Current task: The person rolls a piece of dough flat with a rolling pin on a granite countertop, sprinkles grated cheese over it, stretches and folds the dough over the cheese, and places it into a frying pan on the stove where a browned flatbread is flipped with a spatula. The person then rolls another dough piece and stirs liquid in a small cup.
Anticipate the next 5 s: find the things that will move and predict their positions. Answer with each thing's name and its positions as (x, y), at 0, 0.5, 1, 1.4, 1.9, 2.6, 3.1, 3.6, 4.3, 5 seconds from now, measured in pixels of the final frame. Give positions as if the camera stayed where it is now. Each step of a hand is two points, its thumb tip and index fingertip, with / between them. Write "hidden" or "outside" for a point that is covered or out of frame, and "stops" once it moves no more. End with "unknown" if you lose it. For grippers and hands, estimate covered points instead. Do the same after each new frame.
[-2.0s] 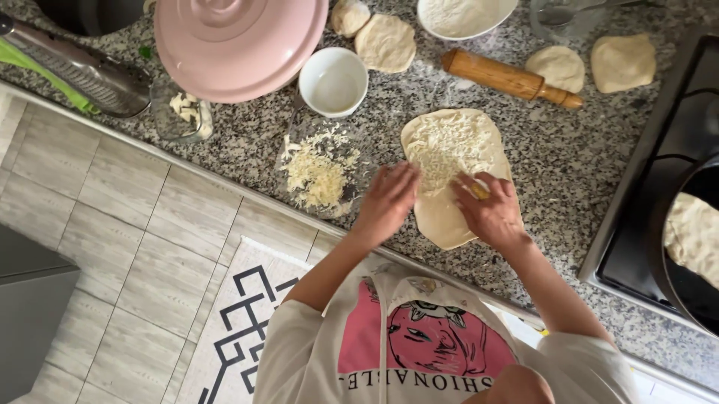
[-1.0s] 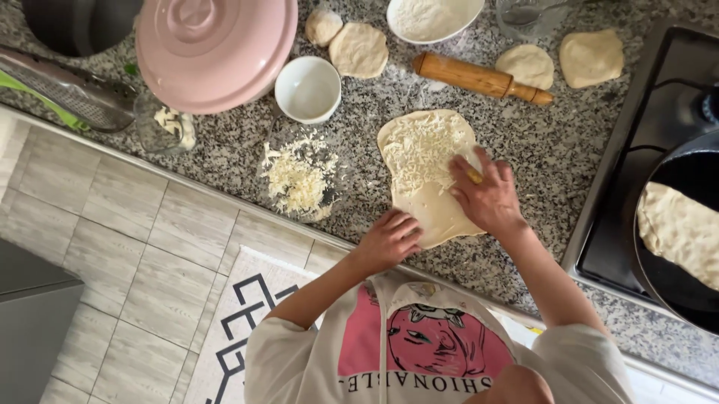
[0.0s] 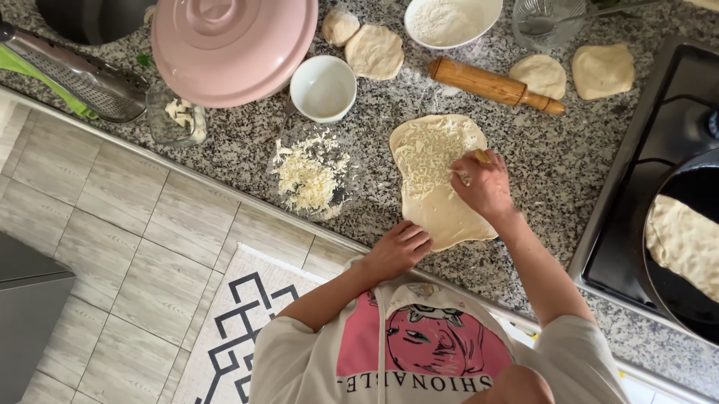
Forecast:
rolled dough sheet with cheese filling: (442, 181) (445, 182) (445, 184) (445, 184) (445, 182) (446, 185) (448, 190) (449, 182) (446, 175) (437, 152)
left hand: (423, 253)/(428, 243) (427, 253)/(427, 244) (423, 254)/(428, 245) (422, 253)/(427, 245) (422, 248)/(425, 242) (435, 195)/(437, 193) (462, 167)/(464, 163) (432, 190)/(435, 192) (420, 245)/(420, 237) (393, 131)/(394, 131)
right hand: (454, 174)/(457, 169) (480, 157)/(476, 152) (485, 155)/(486, 154) (475, 162)/(480, 155) (492, 168)/(473, 158) (472, 155)/(476, 153) (472, 162)/(475, 157) (490, 151)/(491, 144) (484, 233)/(479, 225) (468, 118)/(469, 107)

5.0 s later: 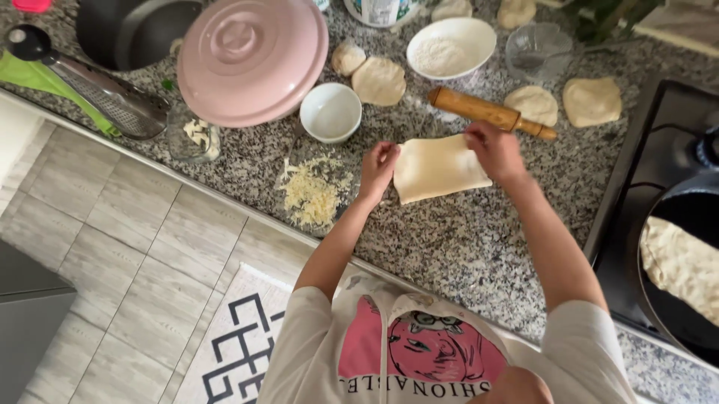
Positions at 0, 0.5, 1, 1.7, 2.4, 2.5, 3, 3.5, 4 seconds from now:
rolled dough sheet with cheese filling: (440, 168) (437, 158) (435, 157) (438, 166) (443, 165) (436, 165) (427, 164) (430, 162) (454, 158)
left hand: (400, 150)/(401, 152) (404, 156)/(399, 138) (449, 205)/(449, 170) (376, 153)/(399, 135) (361, 203)/(377, 187) (372, 207)/(383, 189) (419, 234)/(416, 200) (416, 228)/(409, 195) (414, 217)/(409, 183)
right hand: (468, 137)/(469, 128) (477, 161)/(468, 156) (475, 168)/(476, 145) (433, 148)/(428, 131) (399, 208)/(397, 180) (403, 217)/(403, 184) (478, 170)/(474, 153) (447, 143)/(444, 126) (411, 186)/(407, 152)

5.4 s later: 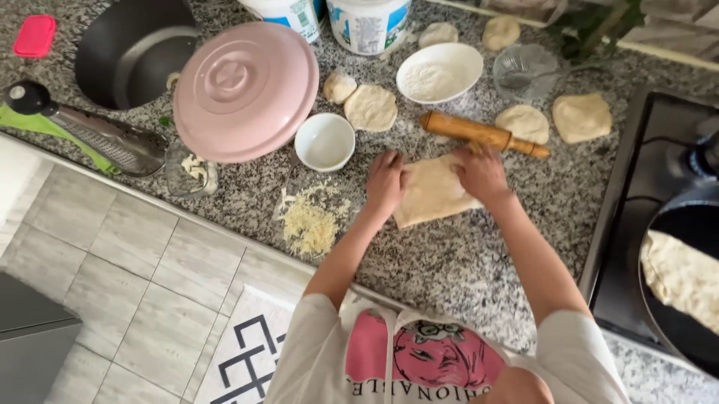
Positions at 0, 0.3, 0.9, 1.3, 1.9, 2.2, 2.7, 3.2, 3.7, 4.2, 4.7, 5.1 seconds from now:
rolled dough sheet with cheese filling: (436, 189) (437, 191) (506, 178) (499, 213) (477, 214) (506, 221) (520, 227) stops
half-moon flatbread: (682, 278) (682, 278) (682, 278) (682, 278) (682, 278) (682, 278) (682, 278) (682, 278) (675, 300) (680, 265) outside outside
left hand: (404, 170)/(404, 161) (412, 175)/(403, 171) (470, 186)/(470, 187) (480, 225)/(496, 218) (486, 233)/(501, 200) (498, 232)/(518, 200) (510, 246)/(507, 222) (505, 320)/(504, 303) (551, 358)/(550, 340) (540, 364)/(539, 348) (531, 363)/(528, 346) (527, 364)/(524, 346)
right hand: (455, 164)/(451, 150) (456, 162)/(460, 155) (548, 185)/(541, 178) (512, 227)/(527, 202) (481, 217)/(510, 189) (540, 328)/(555, 311) outside unknown

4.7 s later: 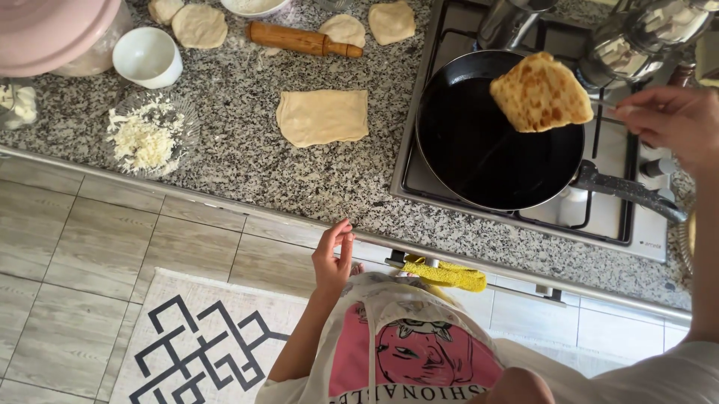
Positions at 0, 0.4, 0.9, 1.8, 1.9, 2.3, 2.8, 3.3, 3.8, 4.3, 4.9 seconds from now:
half-moon flatbread: (540, 94) (543, 86) (519, 129) (516, 144) (510, 143) (499, 144) (511, 127) (504, 114) (501, 110) (496, 83) (496, 83)
metal fork: (601, 105) (619, 90) (574, 152) (569, 178) (561, 180) (536, 187) (529, 168) (558, 146) (547, 146) (392, 232) (400, 206)
left hand: (350, 235)/(346, 220) (347, 236)/(344, 221) (357, 242)/(355, 227) (393, 241)/(394, 226) (399, 241)/(399, 226) (411, 243)/(411, 230) (401, 226)/(403, 215) (377, 214)/(380, 203) (353, 182)/(353, 169) (320, 76)/(325, 77) outside
right hand: (627, 111)/(624, 108) (650, 100)/(644, 100) (605, 164)/(614, 165) (597, 180)/(592, 182) (589, 185)/(585, 182) (562, 194)/(562, 191) (548, 179)/(550, 172) (580, 161)/(582, 162) (565, 166)/(563, 166) (415, 243)/(414, 235) (424, 221)/(430, 205)

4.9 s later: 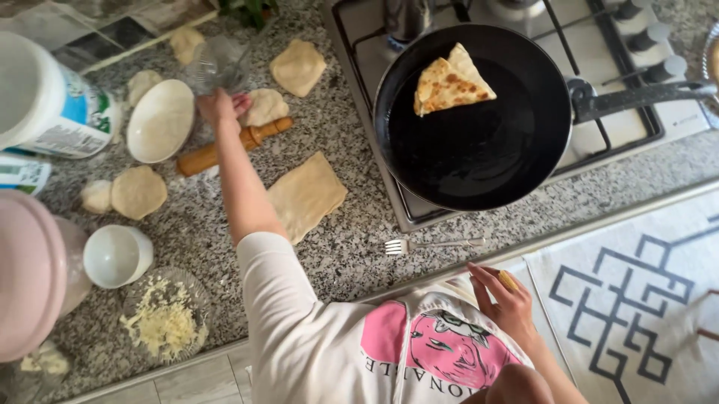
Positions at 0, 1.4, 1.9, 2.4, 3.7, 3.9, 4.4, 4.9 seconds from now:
half-moon flatbread: (452, 84) (452, 84) (452, 84) (452, 84) (452, 84) (452, 84) (435, 103) (426, 114)
metal fork: (429, 245) (429, 245) (429, 245) (429, 245) (506, 178) (523, 98) (488, 92) (474, 98)
small fluted glass bowl: (218, 65) (481, 197) (460, 185) (435, 181) (204, 78) stops
metal spoon: (234, 45) (566, 192) (581, 159) (564, 167) (216, 42) (217, 53) stops
left hand: (217, 87)/(207, 89) (436, 199)/(436, 162) (418, 188)/(420, 155) (394, 185)/(399, 191) (202, 96)/(197, 100) (195, 111)/(196, 111) (272, 238)/(278, 231) (346, 279)/(352, 268)
right hand: (475, 278)/(472, 263) (603, 184)/(571, 186) (639, 160)/(608, 163) (616, 168)/(590, 164) (536, 211)/(534, 208) (559, 115)/(552, 111) (525, 93)/(515, 86) (509, 102)/(498, 96)

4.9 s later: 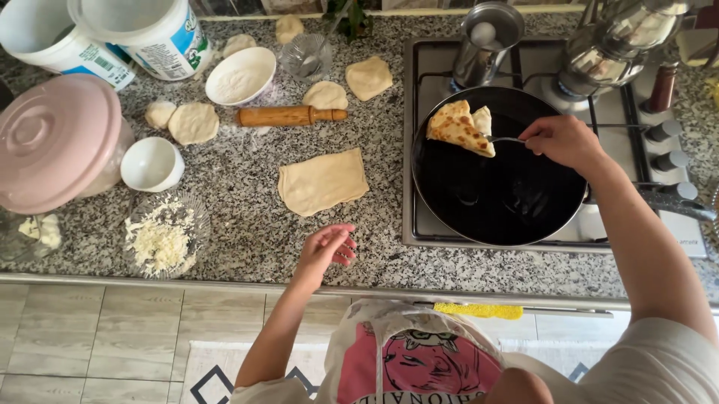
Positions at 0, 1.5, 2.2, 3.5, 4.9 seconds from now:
half-moon flatbread: (462, 128) (498, 160) (487, 182) (495, 171) (487, 165)
metal fork: (506, 139) (516, 189) (536, 189) (535, 186) (524, 191)
left hand: (344, 233)/(353, 229) (387, 248)/(399, 246) (377, 254)/(388, 251) (389, 260)/(400, 256) (405, 262)/(417, 259)
right hand: (532, 144)/(525, 138) (548, 195)/(545, 197) (569, 187)/(558, 190) (565, 179)/(558, 186) (558, 198)/(549, 195)

